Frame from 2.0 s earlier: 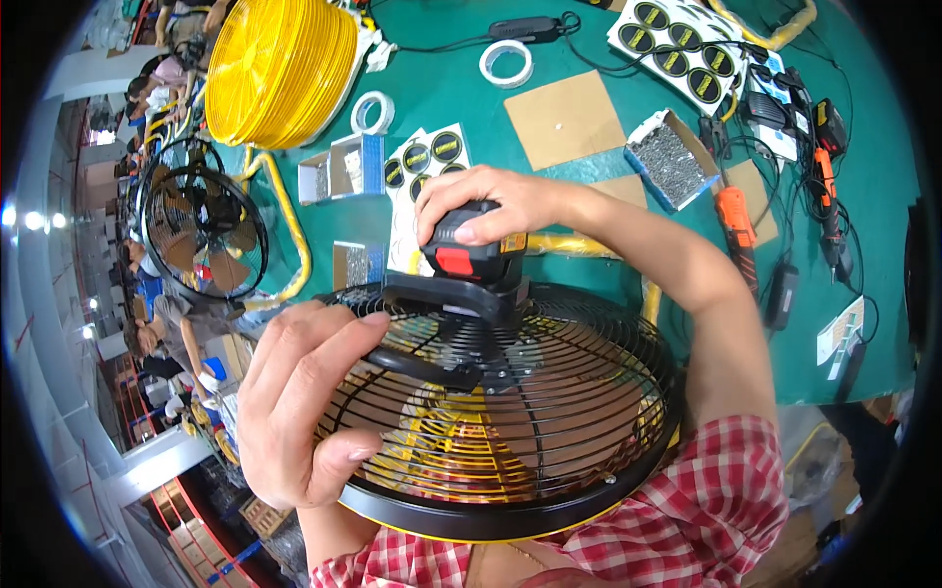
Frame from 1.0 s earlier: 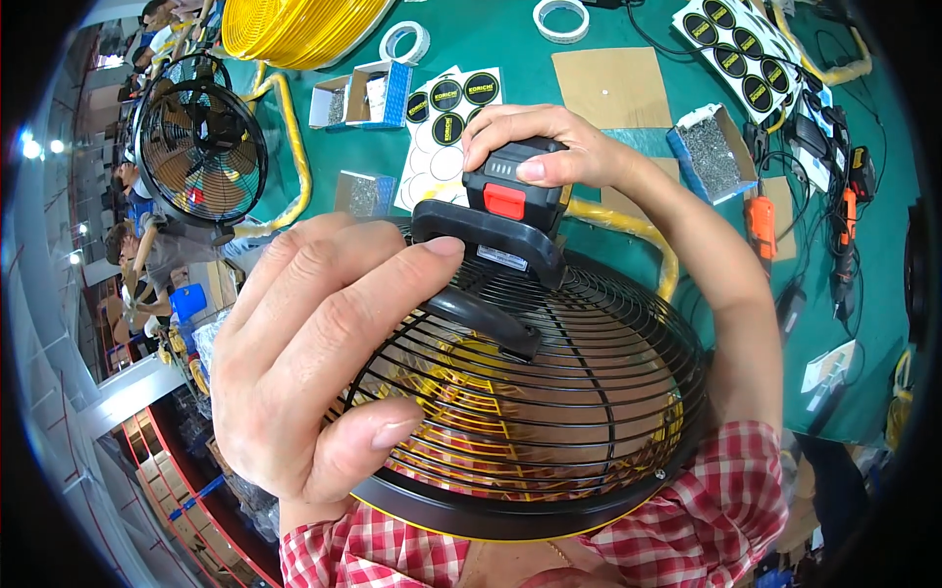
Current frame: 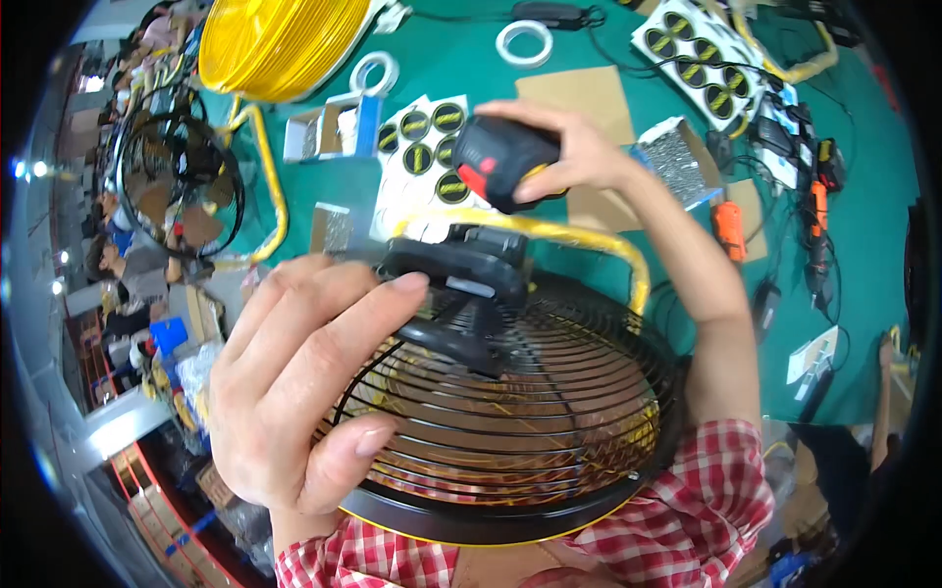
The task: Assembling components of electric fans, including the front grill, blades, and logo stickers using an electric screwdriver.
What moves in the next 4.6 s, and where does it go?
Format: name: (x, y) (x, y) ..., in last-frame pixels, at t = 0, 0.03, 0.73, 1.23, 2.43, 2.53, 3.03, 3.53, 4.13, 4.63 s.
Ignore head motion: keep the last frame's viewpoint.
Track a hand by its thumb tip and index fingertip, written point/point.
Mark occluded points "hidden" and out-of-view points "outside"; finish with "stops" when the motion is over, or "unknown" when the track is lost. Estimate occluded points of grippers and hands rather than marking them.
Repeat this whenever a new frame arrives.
black fan with yellow front grill: (493, 397) (494, 391) (451, 209) (477, 223) stops
black fan with yellow front grill: hidden hidden (666, 366) (666, 366) (689, 351) (694, 346) (720, 336) (730, 317) (740, 298) (740, 298)
black power adapter with cable: (765, 306) (765, 306) (765, 306) (765, 306) (630, 82) (611, 58) (697, 163) (731, 209) (787, 311) (746, 287)
left hand: (388, 451)/(390, 295) (395, 445)/(391, 295) (336, 269)/(374, 180) (579, 411)/(585, 407) (624, 298)/(627, 300) (603, 283)/(602, 284) (609, 325)/(608, 324) (650, 368)/(652, 364) (722, 469)/(745, 441) (318, 81)/(314, 27)
right hand: (533, 202)/(482, 121) (524, 199)/(494, 125) (746, 397)/(747, 386) (659, 371)/(660, 370) (683, 365)/(686, 359) (690, 358)/(691, 352) (742, 317)/(743, 311) (756, 310)/(762, 304) (689, 423)/(690, 415) (738, 158)/(750, 114)

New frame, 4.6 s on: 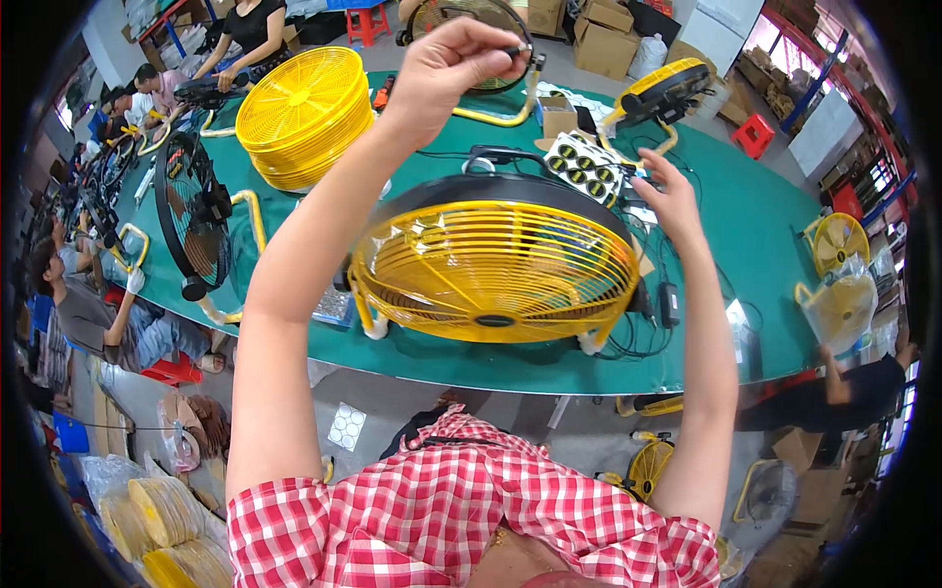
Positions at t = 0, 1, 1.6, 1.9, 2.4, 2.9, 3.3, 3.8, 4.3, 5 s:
black fan with yellow front grill: (493, 262) (435, 297) (439, 289) (504, 295) (524, 277) (520, 259) (518, 260) (549, 346) (676, 476) (598, 459)
black power adapter with cable: (668, 304) (654, 292) (664, 298) hidden hidden hidden hidden hidden (671, 303) (671, 303)
left hand: (499, 61)/(512, 44) (479, 298)/(481, 291) (489, 292)/(495, 273) (469, 260)/(486, 259) (384, 277)/(401, 278) (360, 286)/(385, 277) (370, 291)/(389, 284) (373, 349)/(373, 330) (585, 475)/(576, 419) (493, 465)/(486, 456)
right hand: (637, 176)/(640, 158) (544, 258)/(550, 242) (547, 251)/(545, 232) (559, 189)/(550, 183) (538, 166)/(528, 170) (531, 155)/(525, 151) (533, 156)/(529, 151) (626, 244)/(612, 229) (779, 430)/(772, 427) (599, 470)/(596, 468)

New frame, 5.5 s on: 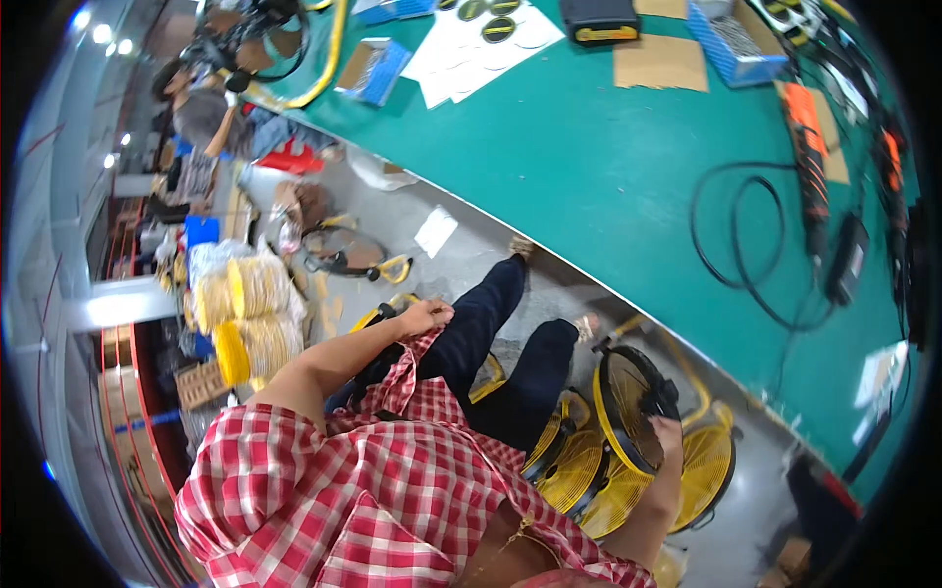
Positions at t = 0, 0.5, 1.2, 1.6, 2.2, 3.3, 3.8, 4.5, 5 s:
black fan with yellow front grill: (636, 409) (682, 391) hidden hidden hidden hidden hidden hidden hidden
open black fan with copper blades: (258, 37) (258, 37) (258, 37) (268, 2) outside outside outside stops
open black fan with copper blades: (346, 250) (346, 250) (346, 250) (346, 250) (346, 250) (346, 250) (346, 250) (348, 257) (319, 259)
left hand: (447, 315)/(447, 314) (434, 322)/(436, 323) (267, 133)/(298, 112) (275, 92)/(295, 73) (248, 102)/(283, 79) (39, 320)/(44, 318) (74, 300)/(74, 300) (350, 267)/(340, 293) (291, 278)/(286, 281)
right hand: (653, 416)/(653, 415) (699, 390)/(704, 386) outside outside unknown

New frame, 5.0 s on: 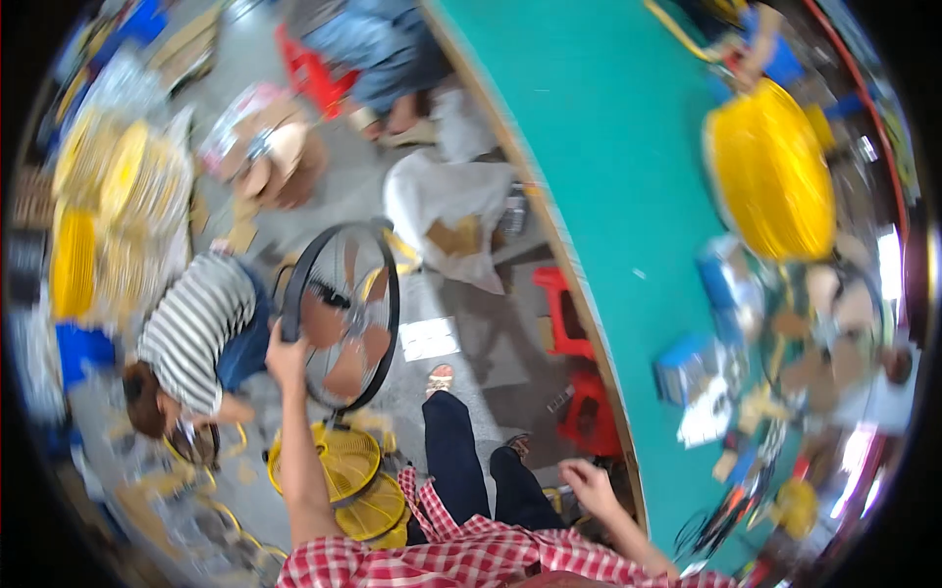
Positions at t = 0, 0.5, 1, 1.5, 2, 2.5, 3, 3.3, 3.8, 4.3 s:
open black fan with copper blades: (341, 316) outside (769, 561) (768, 546) (736, 517) (738, 515) (719, 508) (712, 506) (723, 504) outside
round yellow front grill: hidden hidden hidden hidden hidden (855, 255) (848, 224) (829, 202) (892, 282) (859, 472)
right hand: (565, 474)/(563, 468) (673, 551)/(722, 517) (746, 561)/(749, 551) (746, 566)/(763, 547) (767, 513)/(750, 505) (766, 512)/(748, 506) (759, 520)/(742, 516) (753, 522)/(739, 517) (753, 513)/(741, 510) (809, 505)/(807, 482)

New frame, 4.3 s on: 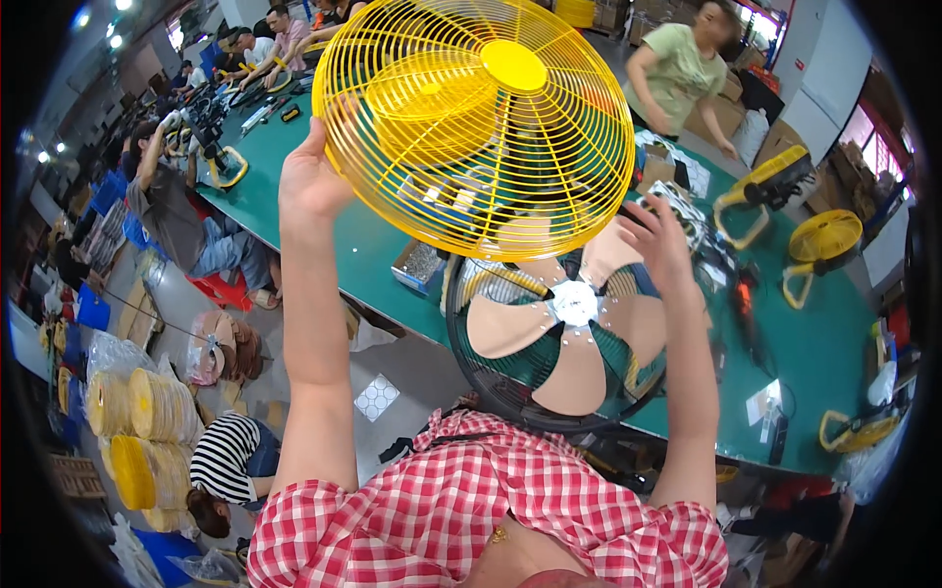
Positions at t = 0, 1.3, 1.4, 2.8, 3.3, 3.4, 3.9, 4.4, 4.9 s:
open black fan with copper blades: (571, 306) (571, 306) (571, 306) (559, 314) (558, 319) (558, 319) (558, 319) (564, 323) (567, 317)
round yellow front grill: (474, 125) (572, 247) (571, 253) (560, 295) (557, 304) (557, 305) (557, 308) (562, 313) (566, 313)
left hand: (312, 120)/(339, 100) (551, 339)/(552, 276) (526, 319)/(534, 262) (476, 296)/(456, 278) (475, 303)/(450, 281) (475, 304)/(449, 282) (478, 304)/(451, 283) (481, 302)/(458, 282) (457, 302)/(441, 284)
right hand: (665, 200)/(644, 197) (694, 307)/(680, 290) (701, 305)/(686, 290) (675, 273)/(676, 280) (665, 277)/(678, 280) (666, 276)/(680, 278) (650, 254)/(661, 245) unknown

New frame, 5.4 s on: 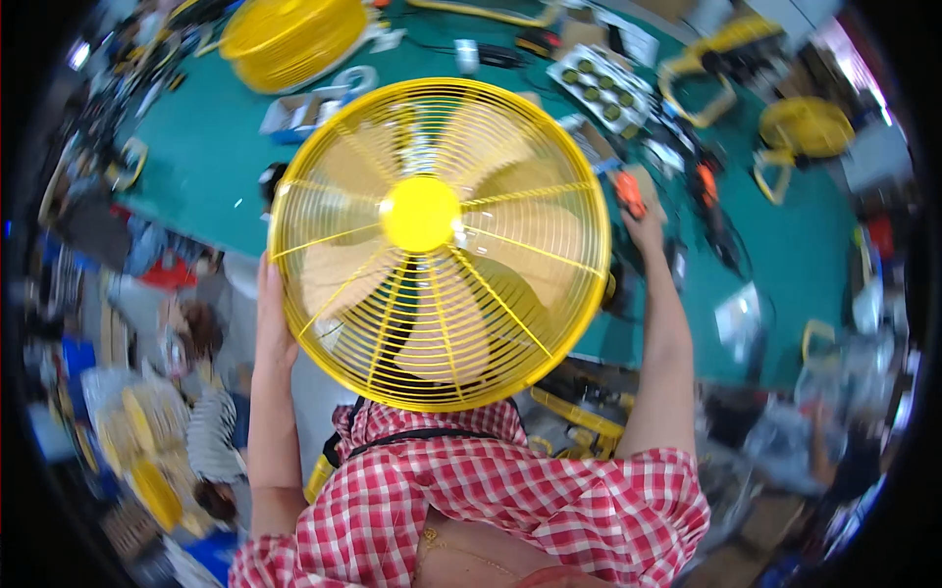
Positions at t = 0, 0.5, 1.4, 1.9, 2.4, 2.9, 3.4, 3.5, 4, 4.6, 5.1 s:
open black fan with copper blades: (439, 247) (487, 234) stops
round yellow front grill: (437, 240) (490, 224) stops
orange and black electric screwdriver: (630, 196) (724, 272) (857, 364) (775, 406) (735, 405) (686, 461) (593, 451) (590, 453) (568, 463) (556, 417) (542, 404)
small metal screws: hidden hidden (319, 165) (318, 159) (321, 142) (353, 265) (470, 394) (471, 392) (477, 387) (480, 370) hidden
left hand: (277, 262)/(286, 244) (294, 203)/(291, 208) (316, 155)/(319, 153) (309, 144)/(320, 143) (314, 130)/(323, 125) (343, 257)/(362, 248) (461, 384)/(472, 383) (463, 385)/(473, 386) (469, 380)/(479, 382) (484, 352)/(493, 361) (472, 359)/(478, 361)
right hand: (627, 216)/(648, 201) (730, 262)/(727, 254) (881, 349)/(876, 345) (785, 399)/(800, 369) (754, 402)/(775, 362) (709, 491)/(755, 427) (600, 486)/(663, 406) (594, 486)/(655, 406) (561, 503)/(634, 440) (518, 439)/(585, 377) (474, 397)/(525, 349)

